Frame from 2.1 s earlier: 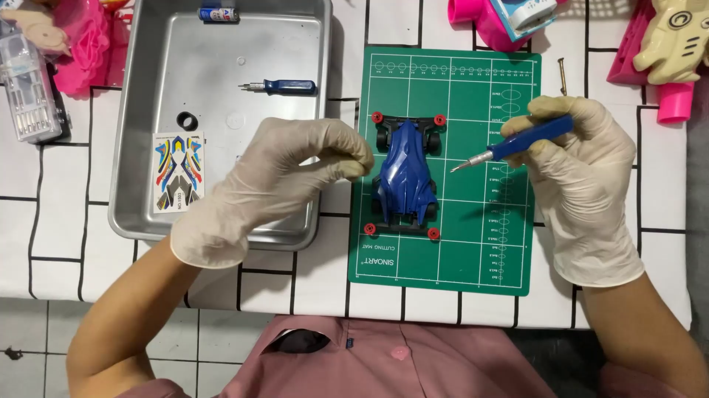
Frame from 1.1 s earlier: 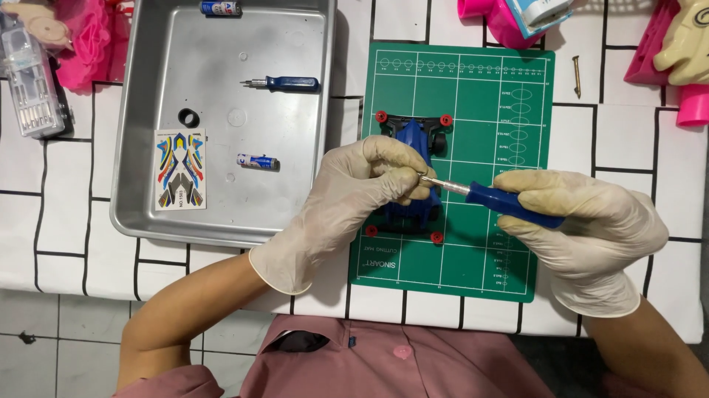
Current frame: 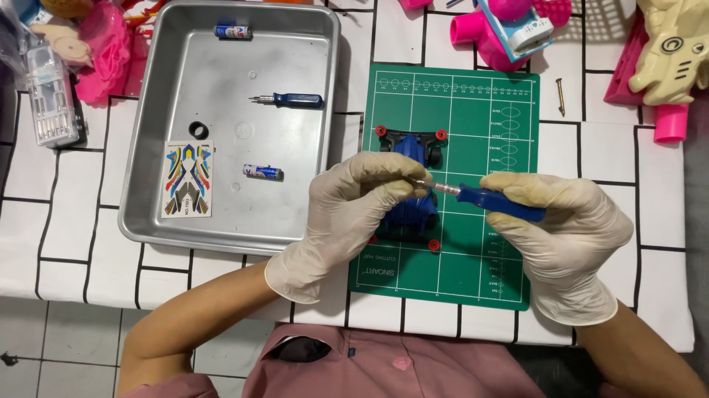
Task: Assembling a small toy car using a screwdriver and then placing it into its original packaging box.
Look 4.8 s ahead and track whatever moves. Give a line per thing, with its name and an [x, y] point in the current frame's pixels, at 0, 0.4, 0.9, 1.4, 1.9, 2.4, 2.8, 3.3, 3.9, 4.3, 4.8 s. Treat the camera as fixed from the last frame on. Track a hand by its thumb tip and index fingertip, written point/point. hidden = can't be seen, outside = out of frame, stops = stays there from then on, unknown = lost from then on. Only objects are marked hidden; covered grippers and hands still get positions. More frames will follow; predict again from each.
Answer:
blue-handled screwdriver: [485, 199] [491, 199] [489, 201] [487, 201] [516, 191] [491, 215] [449, 248] [443, 250] [439, 252] stops
tiny silver screw: [419, 181] [417, 181] [419, 185] [418, 186] [437, 196] [442, 231] [431, 254] [429, 250] stops
left hand: [412, 188]/[413, 171] [412, 192]/[410, 168] [415, 192]/[411, 180] [415, 195]/[410, 181] [402, 179]/[414, 163] [415, 260]/[425, 199] [416, 251]/[421, 196] stops
right hand: [482, 209]/[508, 187] [489, 209]/[512, 181] [488, 210]/[511, 184] [487, 210]/[508, 184] [527, 196]/[558, 164] [489, 222]/[505, 185] [449, 250]/[454, 225] [442, 252]/[450, 235] [436, 253]/[444, 236] [453, 243]/[440, 234] [453, 240]/[446, 239]

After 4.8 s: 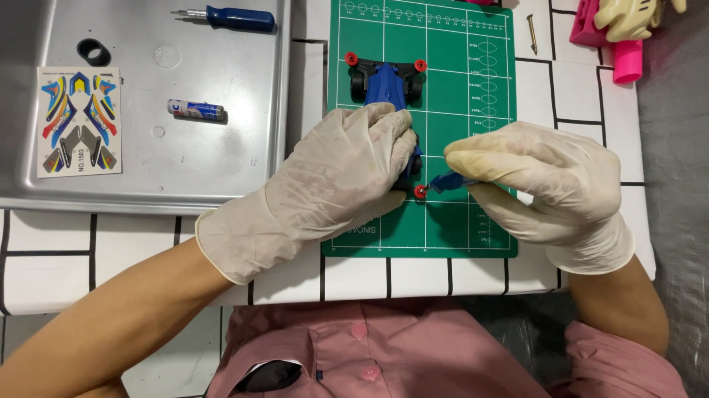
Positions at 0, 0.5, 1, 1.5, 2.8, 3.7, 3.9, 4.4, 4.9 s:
blue-handled screwdriver: [449, 181] [445, 188] [445, 189] [443, 190] [444, 192] [484, 167] [498, 148] [498, 128] [497, 129]
left hand: [407, 196]/[409, 135] [410, 196]/[411, 131] [408, 196]/[412, 131] [408, 195]/[412, 130] [408, 194]/[412, 129] [423, 189]/[398, 135] [266, 50]/[254, 36] [82, 36]/[76, 5] [119, 86]/[125, 65]
right hand: [463, 164]/[461, 156] [448, 178]/[459, 163] [459, 181]/[459, 164] [458, 194]/[457, 171] [442, 193]/[443, 174] [469, 168]/[490, 133] [494, 156]/[509, 117] [488, 134]/[518, 98] [493, 138]/[506, 102]

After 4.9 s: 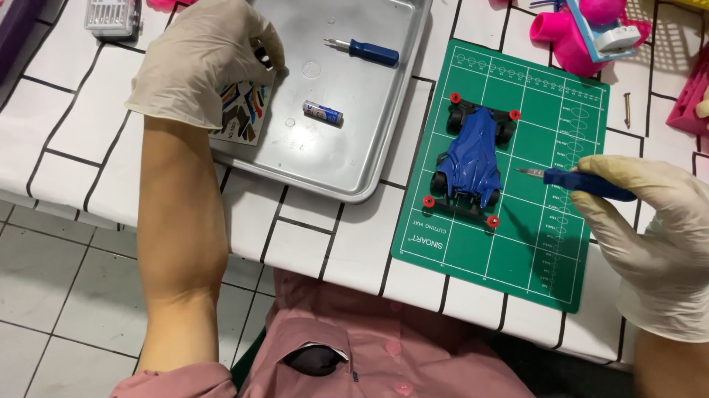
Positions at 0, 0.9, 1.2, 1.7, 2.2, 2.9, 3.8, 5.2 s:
blue-handled screwdriver: [577, 181] [576, 181] [581, 182] [585, 184] [562, 193] [541, 201] [539, 200] [528, 202]
tiny silver screw: hidden hidden hidden hidden [466, 171] [472, 182] [469, 183] [461, 186]
left hand: [270, 85]/[279, 71] [251, 79]/[282, 75] [277, 85]/[286, 76] [331, 47]/[338, 47] [468, 177]/[463, 158] [468, 194]/[476, 167] [469, 196]/[483, 173] [459, 196]/[481, 176]
right hand: [571, 189]/[591, 159] [569, 183]/[601, 158] [574, 190]/[587, 160] [575, 185]/[598, 160] [567, 205]/[588, 184] [542, 213]/[567, 194] [539, 213]/[563, 189] [527, 214]/[553, 191]

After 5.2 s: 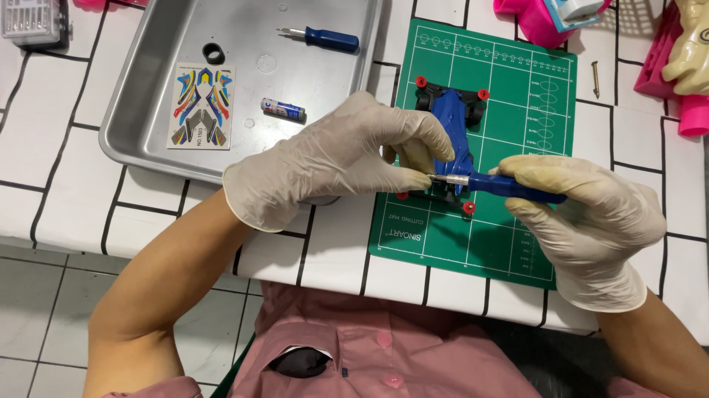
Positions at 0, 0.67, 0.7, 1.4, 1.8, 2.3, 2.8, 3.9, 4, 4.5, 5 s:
blue-handled screwdriver: [500, 186] [488, 177] [486, 176] [440, 169] [440, 171] [426, 176] [416, 181] [415, 191] stops
tiny silver screw: [430, 176] [418, 182] [417, 182] [392, 190] hidden hidden hidden hidden hidden hidden hidden
left hand: [428, 186]/[448, 164] [392, 142]/[412, 127] [389, 140]/[412, 122] [405, 100]/[368, 185] [400, 107]/[374, 186] [368, 172]/[402, 154] [388, 192]/[385, 199] [394, 197]/[399, 195] [395, 195]/[389, 197] stops
right hand: [500, 198]/[524, 172] [491, 184]/[518, 144] [490, 183]/[517, 137] [440, 174]/[452, 139] [437, 175]/[446, 144] [425, 183]/[428, 146] [431, 173]/[422, 154] [416, 189]/[421, 170] [412, 186]/[416, 175] [425, 190]/[422, 174] [422, 196]/[416, 175]

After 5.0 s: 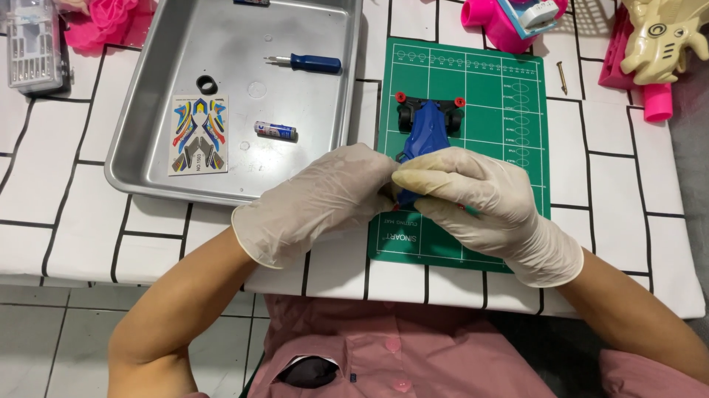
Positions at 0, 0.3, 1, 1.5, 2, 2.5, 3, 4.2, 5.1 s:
blue-handled screwdriver: [407, 198] [405, 199] [404, 203] [403, 204] [403, 205] [403, 206] [414, 202] [565, 89] [554, 95]
left hand: [389, 202]/[383, 201] [395, 208]/[386, 198] [393, 208]/[387, 200] [387, 204]/[370, 198] [389, 203]/[381, 203] [387, 204]/[376, 206] [387, 206]/[389, 206] [406, 184]/[406, 180] [295, 119]/[293, 61]
right hand: [414, 197]/[406, 178] [408, 198]/[405, 178] [406, 197]/[403, 184] [414, 192]/[399, 186] [403, 202]/[401, 186] [415, 202]/[398, 189] [407, 207]/[415, 182] [567, 76]/[611, 38] [559, 83]/[594, 53]

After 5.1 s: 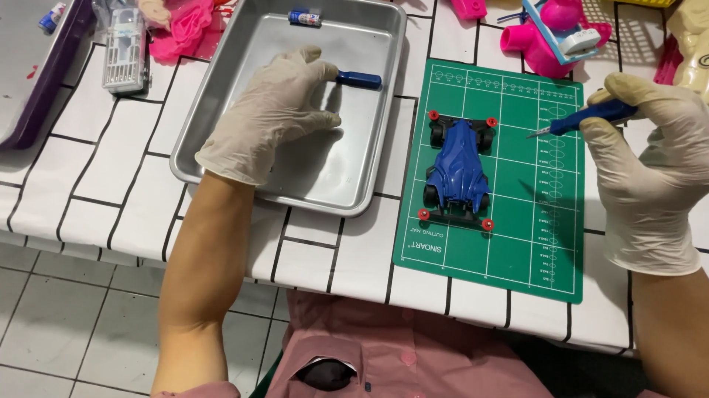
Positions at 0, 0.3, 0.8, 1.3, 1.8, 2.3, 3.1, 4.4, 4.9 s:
blue-handled screwdriver: [583, 118] [583, 119] [583, 118] [583, 121] [589, 120] [590, 120] [565, 129] [525, 157] [521, 157]
blue and silver AA battery: hidden hidden [319, 131] [345, 158] stops
left hand: [332, 128]/[334, 77] [316, 113]/[323, 98] [256, 137]/[265, 84] [296, 100]/[303, 90] [295, 103]/[311, 104] [309, 114]/[316, 105] [400, 122]/[415, 104] [452, 161]/[463, 118] [453, 161]/[463, 119]
right hand: [588, 107]/[623, 80] [587, 110]/[622, 82] [588, 118]/[616, 82] [588, 114]/[612, 82] [593, 112]/[618, 85] [593, 112]/[627, 82] [576, 130]/[604, 105] [537, 167]/[559, 139] [535, 170]/[566, 145]

